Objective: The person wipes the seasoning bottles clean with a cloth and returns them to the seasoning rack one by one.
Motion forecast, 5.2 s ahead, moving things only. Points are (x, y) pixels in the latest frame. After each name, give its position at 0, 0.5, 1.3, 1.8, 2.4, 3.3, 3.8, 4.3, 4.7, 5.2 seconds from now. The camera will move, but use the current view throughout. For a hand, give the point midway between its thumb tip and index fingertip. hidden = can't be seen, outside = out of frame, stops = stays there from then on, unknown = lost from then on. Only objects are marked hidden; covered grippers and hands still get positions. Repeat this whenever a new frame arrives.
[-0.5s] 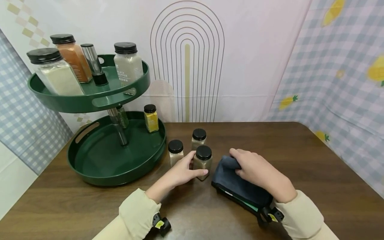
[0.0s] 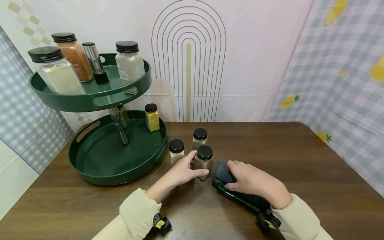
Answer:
small black-lidded jar of tan seasoning: (203, 163) (203, 164) (204, 166) (204, 169) (203, 177) (205, 176) (207, 178) (212, 180) (212, 179) (208, 177)
dark blue-gray cloth: (235, 187) (240, 188) (246, 179) (234, 158) (218, 163) (232, 162) (225, 164) (225, 164) (233, 164) (229, 165)
left hand: (206, 160) (206, 161) (208, 163) (211, 164) (213, 171) (214, 172) (219, 176) (220, 181) (218, 184) (219, 177)
right hand: (227, 179) (229, 171) (237, 161) (230, 144) (219, 161) (234, 157) (229, 159) stops

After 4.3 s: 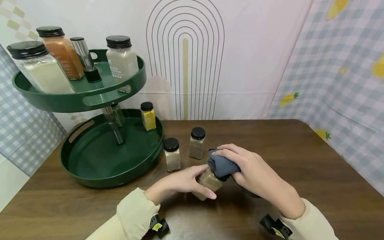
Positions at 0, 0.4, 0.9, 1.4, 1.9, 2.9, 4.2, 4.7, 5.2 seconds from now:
dark blue-gray cloth: (224, 165) (232, 165) (227, 167) (231, 164) (231, 159) (236, 158) (236, 167) (224, 168) (227, 169)
left hand: (219, 182) (216, 185) (217, 178) (217, 180) (217, 178) (217, 179) (217, 183) (218, 178) (215, 173)
right hand: (228, 161) (233, 160) (230, 160) (231, 159) (234, 155) (237, 153) (235, 163) (230, 160) (233, 166)

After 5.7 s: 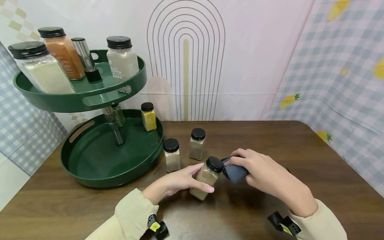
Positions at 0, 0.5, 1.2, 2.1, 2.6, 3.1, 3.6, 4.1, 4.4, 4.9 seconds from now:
dark blue-gray cloth: (235, 171) (226, 167) (232, 169) (227, 162) (227, 164) (234, 165) (221, 167) (225, 165) (232, 166) (222, 164)
left hand: (215, 175) (216, 176) (216, 177) (216, 177) (216, 176) (216, 177) (218, 178) (220, 187) (218, 185) (218, 177)
right hand: (239, 167) (230, 160) (228, 159) (228, 155) (227, 159) (239, 159) (227, 163) (230, 161) (234, 161) (228, 157)

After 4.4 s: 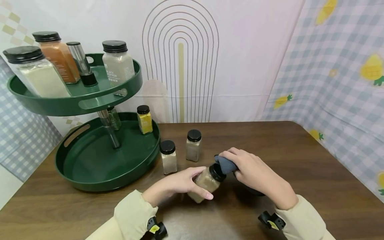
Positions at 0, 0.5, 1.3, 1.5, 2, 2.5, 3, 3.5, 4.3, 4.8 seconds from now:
small black-lidded jar of tan seasoning: (207, 182) (203, 180) (202, 177) (203, 179) (204, 178) (203, 180) (203, 179) (201, 175) (204, 178) (203, 175)
dark blue-gray cloth: (228, 166) (218, 164) (222, 162) (225, 165) (233, 163) (221, 167) (225, 164) (232, 164) (214, 166) (223, 177)
left hand: (215, 186) (214, 178) (212, 175) (213, 177) (213, 177) (213, 176) (212, 177) (209, 172) stops
right hand: (230, 162) (224, 157) (230, 161) (232, 164) (230, 153) (222, 163) (225, 159) (237, 161) (218, 163) (230, 172)

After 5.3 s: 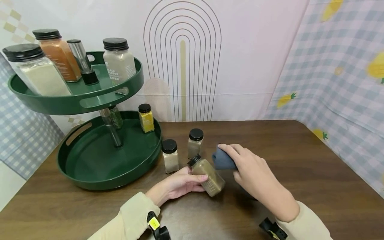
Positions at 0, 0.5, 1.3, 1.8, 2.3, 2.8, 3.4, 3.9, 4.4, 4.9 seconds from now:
dark blue-gray cloth: (224, 160) (213, 168) (229, 171) (218, 168) (230, 186) (224, 162) (213, 168) (229, 186) (226, 171) (218, 171)
right hand: (230, 156) (216, 168) (234, 167) (222, 167) (235, 181) (229, 160) (221, 169) (232, 183) (227, 163) (220, 168)

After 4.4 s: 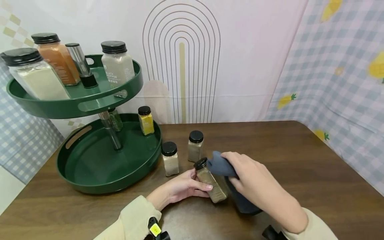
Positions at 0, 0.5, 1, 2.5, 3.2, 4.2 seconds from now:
small black-lidded jar of tan seasoning: (210, 181) (209, 182) (210, 181) (211, 177) (207, 173) (211, 179)
dark blue-gray cloth: (227, 173) (218, 173) (235, 190) (236, 190) (222, 172) (222, 170)
left hand: (214, 178) (212, 178) (213, 180) (211, 172) (209, 168) (210, 168)
right hand: (227, 165) (221, 170) (240, 183) (243, 184) (227, 168) (227, 166)

